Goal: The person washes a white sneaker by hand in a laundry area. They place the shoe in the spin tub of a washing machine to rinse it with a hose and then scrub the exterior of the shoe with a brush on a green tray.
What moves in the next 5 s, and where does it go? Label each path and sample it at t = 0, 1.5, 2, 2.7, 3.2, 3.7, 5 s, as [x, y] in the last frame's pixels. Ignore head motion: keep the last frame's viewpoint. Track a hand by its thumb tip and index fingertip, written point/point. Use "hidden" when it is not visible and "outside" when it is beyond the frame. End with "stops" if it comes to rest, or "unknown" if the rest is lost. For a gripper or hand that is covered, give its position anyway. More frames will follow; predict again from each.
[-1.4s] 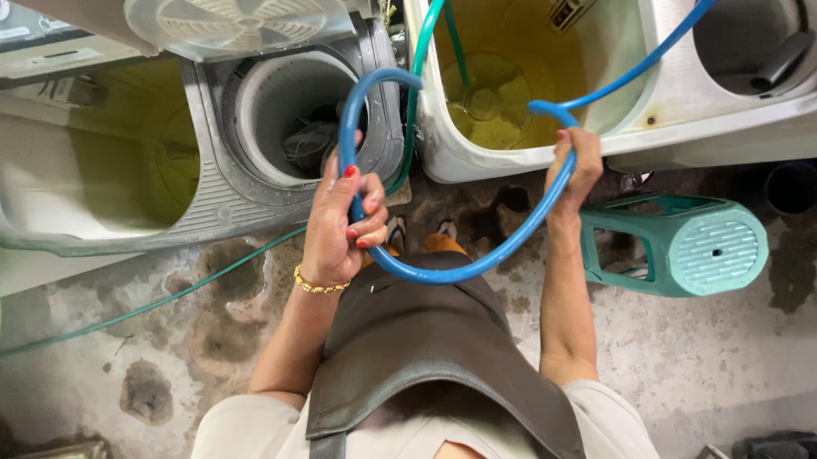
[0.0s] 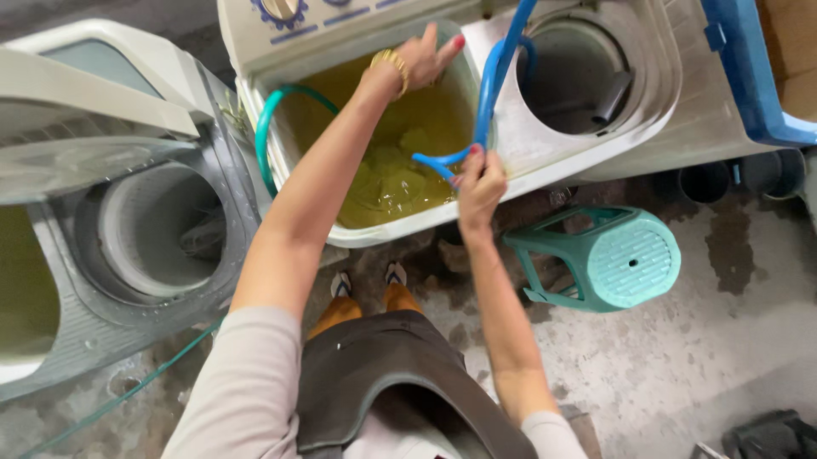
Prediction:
blue hose: [486, 108] hidden [508, 41] stops
white sneaker: [204, 235] [204, 235] hidden hidden [205, 195] [172, 236] [169, 215]
left hand: [458, 53]/[434, 43] [333, 199]/[333, 186] [225, 257]/[215, 245] [179, 255]/[172, 243] [202, 223]/[228, 215] [194, 263]/[192, 232] [229, 230]/[168, 232]

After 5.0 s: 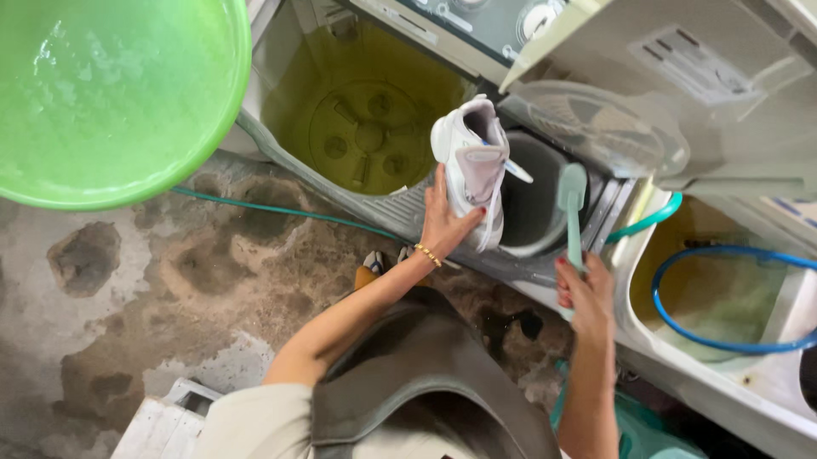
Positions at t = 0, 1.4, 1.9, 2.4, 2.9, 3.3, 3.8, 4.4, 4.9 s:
white sneaker: [472, 168] [353, 151] [341, 148] [385, 145] [389, 142] [393, 141] [422, 147] [437, 159] [442, 171]
mint green scrub brush: [573, 217] [502, 179] [484, 145] [464, 223] [464, 212] [492, 180] [471, 137] [462, 123] [484, 127]
blue and white toothbrush: hidden [466, 204] [432, 171] [459, 243] hidden hidden hidden hidden hidden
left hand: [480, 214]/[435, 165] [372, 186]/[322, 154] [354, 179]/[321, 150] [389, 166]/[364, 134] [390, 166]/[361, 135] [396, 158]/[363, 131] [425, 164]/[391, 136] [446, 172]/[418, 168] [437, 165]/[416, 151]
right hand: [556, 262]/[562, 256] [489, 236]/[490, 230] [454, 216]/[456, 212] [461, 263]/[473, 247] [474, 250]/[482, 240] [510, 231]/[516, 219] [477, 174]/[487, 173] [460, 166]/[466, 155] [487, 162]/[492, 155]

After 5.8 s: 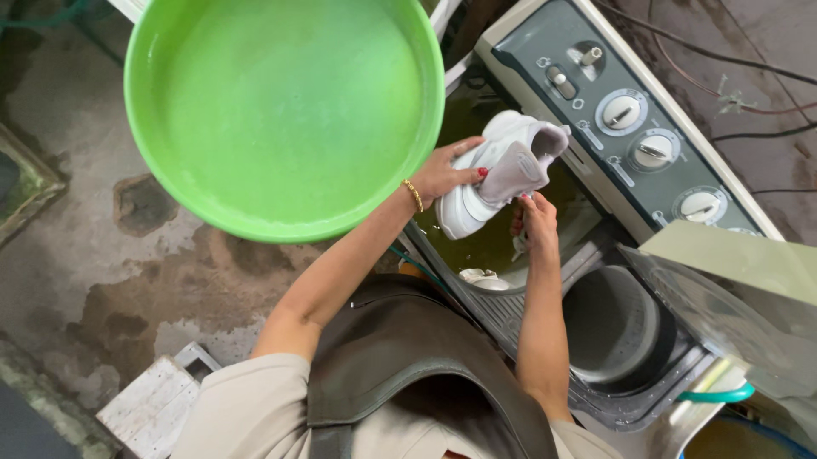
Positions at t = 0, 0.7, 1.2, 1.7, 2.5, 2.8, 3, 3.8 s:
white sneaker: [498, 172] [364, 99] [380, 94] [347, 105] [362, 115] [344, 98] [339, 88] [361, 132]
mint green scrub brush: [522, 229] [457, 93] [435, 95] [416, 84] [448, 112] [426, 85] [410, 72] [448, 144]
round green tray: [285, 96] [285, 96] [285, 96] [285, 96] [319, 115] [297, 101] [291, 94] [313, 132]
left hand: [485, 176]/[488, 140] [340, 95]/[347, 84] [401, 158]/[340, 89] [352, 150]/[345, 117] [353, 127]/[352, 133] [334, 109]/[335, 114] [334, 101]/[330, 109] [346, 188]/[327, 127]
right hand: [523, 196]/[519, 201] [469, 144]/[474, 127] [449, 138]/[453, 119] [437, 129]/[441, 102] [446, 158]/[466, 126] [429, 137]/[433, 122] [427, 117]/[430, 108] [443, 190]/[447, 180]

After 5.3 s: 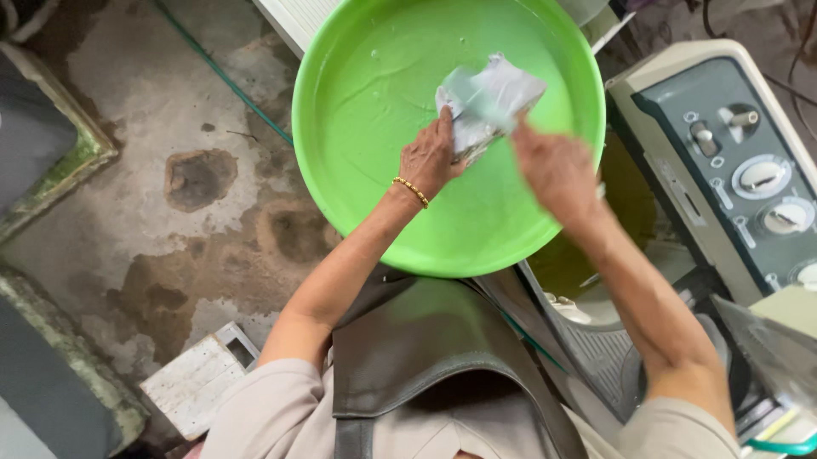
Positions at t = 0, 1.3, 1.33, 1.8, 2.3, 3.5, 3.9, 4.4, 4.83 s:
white sneaker: [488, 106] [488, 110] [483, 113] [485, 109] [489, 93] [481, 108] [477, 101] [479, 92] [470, 120]
mint green scrub brush: [489, 108] [528, 68] [508, 78] [531, 76] [541, 61] [491, 119] [538, 75] [540, 89] [549, 117]
left hand: [462, 165]/[443, 111] [457, 166]/[447, 121] [457, 166]/[446, 120] [460, 161]/[446, 115] [457, 155]/[448, 108] [467, 158]/[446, 81] [461, 152]/[442, 91] [466, 149]/[441, 78] [460, 152]/[419, 113]
right hand: [527, 133]/[533, 110] [538, 103]/[551, 89] [528, 120]/[538, 101] [548, 119]/[558, 114] [559, 113]/[567, 100] [529, 153]/[541, 129] [540, 132]/[551, 114] [550, 143]/[559, 128] [560, 158]/[574, 139]

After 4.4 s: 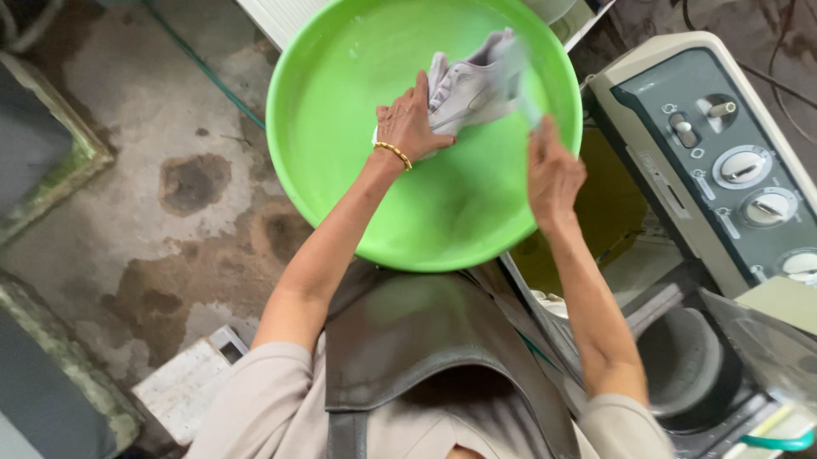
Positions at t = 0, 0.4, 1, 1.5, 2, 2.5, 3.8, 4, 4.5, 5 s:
white sneaker: [462, 93] [454, 121] [476, 110] [474, 113] [470, 119] [468, 118] [475, 118] [475, 121] [475, 109] [472, 109]
mint green scrub brush: [521, 89] [530, 117] [564, 104] [469, 131] [485, 124] [525, 103] [481, 100] [490, 111] [541, 84] [505, 87]
left hand: [450, 150]/[424, 80] [444, 153]/[404, 114] [439, 154]/[422, 108] [421, 144]/[414, 104] [429, 149]/[407, 99] [425, 145]/[410, 91] [429, 149]/[430, 112] stops
right hand: [531, 144]/[540, 128] [541, 158]/[555, 139] [569, 154]/[580, 134] [510, 166]/[516, 147] [512, 163]/[521, 143] [528, 146]/[537, 132] [512, 146]/[519, 124] [528, 141]/[538, 120] [538, 127]/[546, 118] [519, 140]/[528, 122]

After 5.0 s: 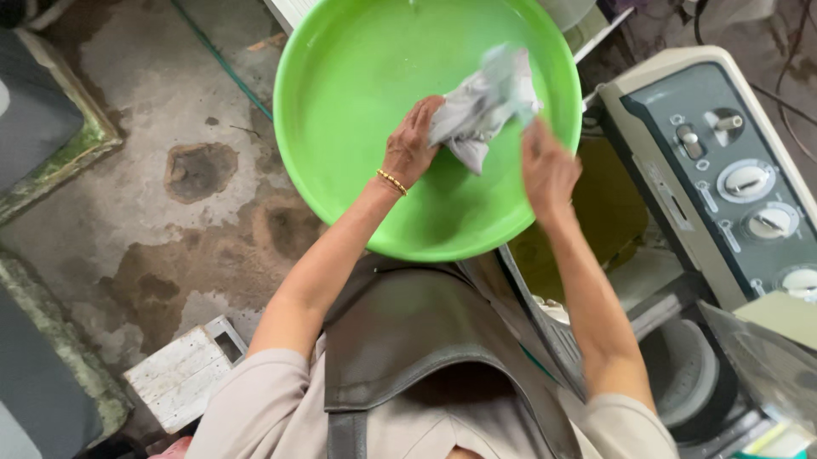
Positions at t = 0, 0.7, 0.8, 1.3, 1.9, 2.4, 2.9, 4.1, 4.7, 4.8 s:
white sneaker: [479, 108] [483, 104] [482, 105] [469, 106] [481, 104] [476, 100] [469, 100] [457, 127] [472, 125] [471, 128]
mint green scrub brush: [513, 89] [551, 84] [481, 115] [519, 92] [483, 89] [479, 113] [538, 91] [554, 138] [593, 156] [598, 163]
round green tray: [428, 112] [428, 112] [428, 112] [428, 112] [428, 112] [428, 112] [428, 112] [428, 112] [440, 131] [435, 133]
left hand: [438, 143]/[439, 101] [437, 147]/[436, 100] [439, 148]/[435, 94] [438, 149]/[434, 92] [438, 143]/[434, 92] [438, 142]/[434, 90] [435, 141]/[429, 91] [411, 125]/[413, 116] [422, 118]/[429, 118] [425, 120]/[430, 119]
right hand: [524, 143]/[533, 126] [540, 127]/[553, 115] [506, 151]/[519, 134] [518, 140]/[529, 124] [501, 136]/[508, 115] [514, 149]/[524, 132] [537, 130]/[548, 118] [557, 179]/[566, 182] [559, 190]/[569, 195] [558, 194]/[564, 186]

